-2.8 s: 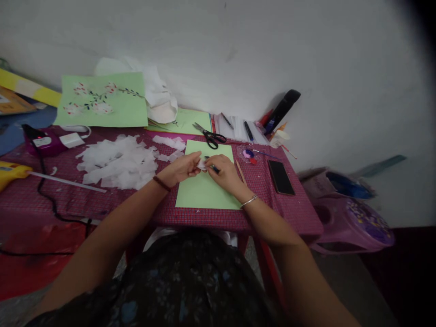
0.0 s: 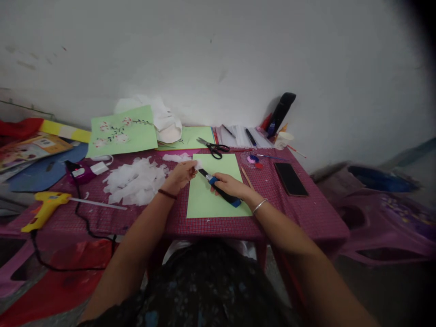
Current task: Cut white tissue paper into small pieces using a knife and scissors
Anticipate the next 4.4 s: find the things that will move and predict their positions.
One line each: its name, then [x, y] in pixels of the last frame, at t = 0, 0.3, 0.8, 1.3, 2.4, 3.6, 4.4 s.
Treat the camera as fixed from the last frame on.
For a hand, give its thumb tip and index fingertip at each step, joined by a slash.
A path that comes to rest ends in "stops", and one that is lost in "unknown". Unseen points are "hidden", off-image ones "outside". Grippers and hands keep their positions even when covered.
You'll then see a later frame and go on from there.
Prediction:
small folded white tissue piece: [197, 166] [199, 166] [201, 167] [203, 167] [199, 172] [199, 178] [205, 180]
left hand: [199, 163]/[195, 166] [201, 164]/[198, 170] [202, 164]/[199, 170] [204, 165]/[201, 172] [204, 177]/[197, 180] [203, 184]/[194, 185] [206, 184]/[201, 188]

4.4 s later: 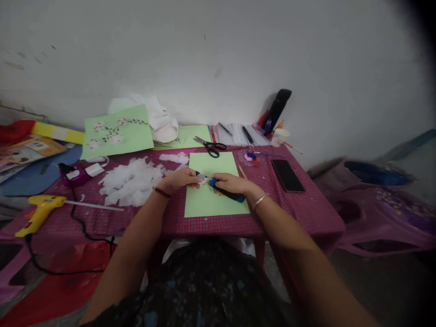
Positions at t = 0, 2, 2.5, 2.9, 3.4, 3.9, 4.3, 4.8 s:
blue and black utility knife: [221, 187] [222, 176] [222, 176] [222, 176] [222, 176] [222, 176] [222, 176] [226, 172]
white tissue paper strip: [174, 158] [174, 158] [172, 155] [179, 158] [190, 162] [198, 168] [204, 168] [197, 167]
left hand: [204, 183]/[198, 187] [165, 157]/[170, 155] [159, 151]/[159, 151] unknown

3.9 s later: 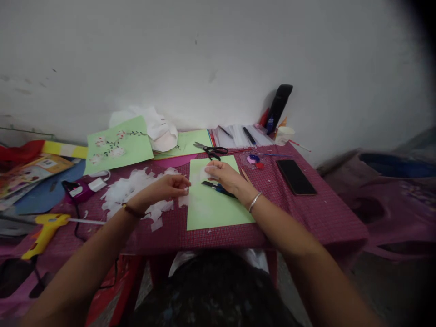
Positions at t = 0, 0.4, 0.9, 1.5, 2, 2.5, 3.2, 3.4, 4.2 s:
blue and black utility knife: [219, 189] [219, 189] [224, 183] [229, 177] [208, 181] [212, 179] [214, 181] [217, 182] [219, 202]
white tissue paper strip: [198, 178] [204, 177] [197, 177] [182, 173] [199, 177] [202, 170] [203, 173] [194, 174] [192, 181]
left hand: [189, 194]/[191, 188] [203, 183]/[207, 174] [205, 176]/[202, 179] [184, 168]/[184, 170] [194, 177]/[194, 171] [199, 173]/[199, 176] [203, 178]/[197, 180] [193, 172]/[189, 175] [191, 177]/[189, 178]
right hand: [204, 170]/[208, 170] [203, 180]/[201, 179] [206, 179]/[201, 175] [218, 177]/[220, 174] [195, 179]/[202, 175] [200, 174]/[206, 171] [200, 173]/[207, 173] [206, 176]/[207, 171] [209, 190]/[204, 200]

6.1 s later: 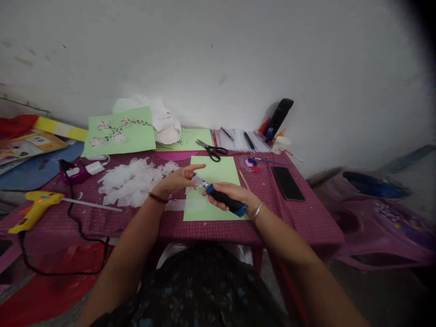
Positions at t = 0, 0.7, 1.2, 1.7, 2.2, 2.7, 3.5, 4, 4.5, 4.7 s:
blue and black utility knife: [221, 196] [217, 183] [196, 163] [204, 161] [215, 170] [213, 177] [215, 185] [216, 187] stops
white tissue paper strip: [198, 181] [200, 177] [179, 162] [186, 167] [202, 186] [201, 184] [189, 168] [188, 170] [188, 174] [189, 175]
left hand: [200, 186]/[206, 166] [202, 179]/[205, 170] [173, 151]/[180, 150] unknown
right hand: [211, 186]/[204, 195] [205, 179]/[208, 175] [186, 164]/[190, 157] [190, 158]/[197, 155] [211, 175]/[211, 172] [210, 181]/[207, 176] [208, 180]/[207, 183] [208, 182]/[208, 187] stops

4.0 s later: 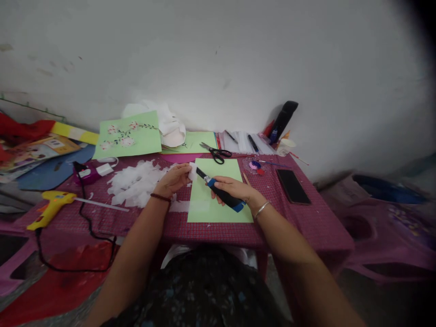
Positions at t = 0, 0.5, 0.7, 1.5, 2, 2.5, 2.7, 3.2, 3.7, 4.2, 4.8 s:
blue and black utility knife: [219, 189] [220, 192] [220, 192] [220, 190] [219, 191] [220, 192] [219, 192] [219, 192] [220, 192] [221, 192] [205, 170]
white tissue paper strip: [193, 172] [193, 176] [193, 176] [194, 174] [193, 177] [193, 176] [194, 178] [195, 180] [195, 181] [194, 182] [193, 169]
left hand: [193, 169]/[194, 168] [196, 174]/[195, 172] [197, 175]/[197, 176] [196, 177]/[195, 178] [196, 177]/[194, 180] [195, 177]/[193, 181] [195, 177]/[193, 182] [197, 181]/[195, 185] [197, 183]/[196, 187] [193, 183]/[192, 186] [193, 176]/[194, 177]
right hand: [212, 184]/[212, 189] [211, 186]/[213, 190] [211, 187]/[213, 192] [213, 185]/[211, 188] [212, 186]/[210, 190] [212, 187]/[211, 191] [212, 187]/[211, 191] [212, 187]/[211, 192] [213, 188]/[210, 192] [215, 187]/[211, 191] [195, 171]/[198, 164]

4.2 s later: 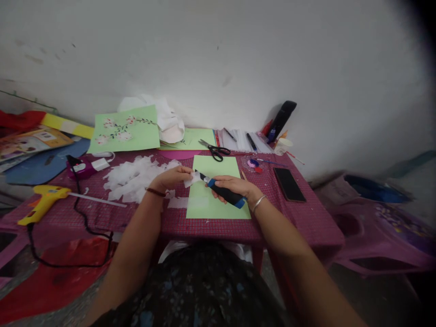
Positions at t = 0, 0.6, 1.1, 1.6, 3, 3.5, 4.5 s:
blue and black utility knife: [220, 189] [205, 167] [197, 159] [212, 169] [219, 171] stops
white tissue paper strip: [193, 179] [192, 166] [180, 161] [199, 166] [205, 168] stops
left hand: [193, 180]/[191, 182] [193, 173]/[193, 174] [180, 163]/[181, 147] unknown
right hand: [214, 184]/[210, 187] [194, 168]/[197, 160] [184, 152]/[188, 154] [198, 166]/[203, 160] [208, 168]/[210, 163] stops

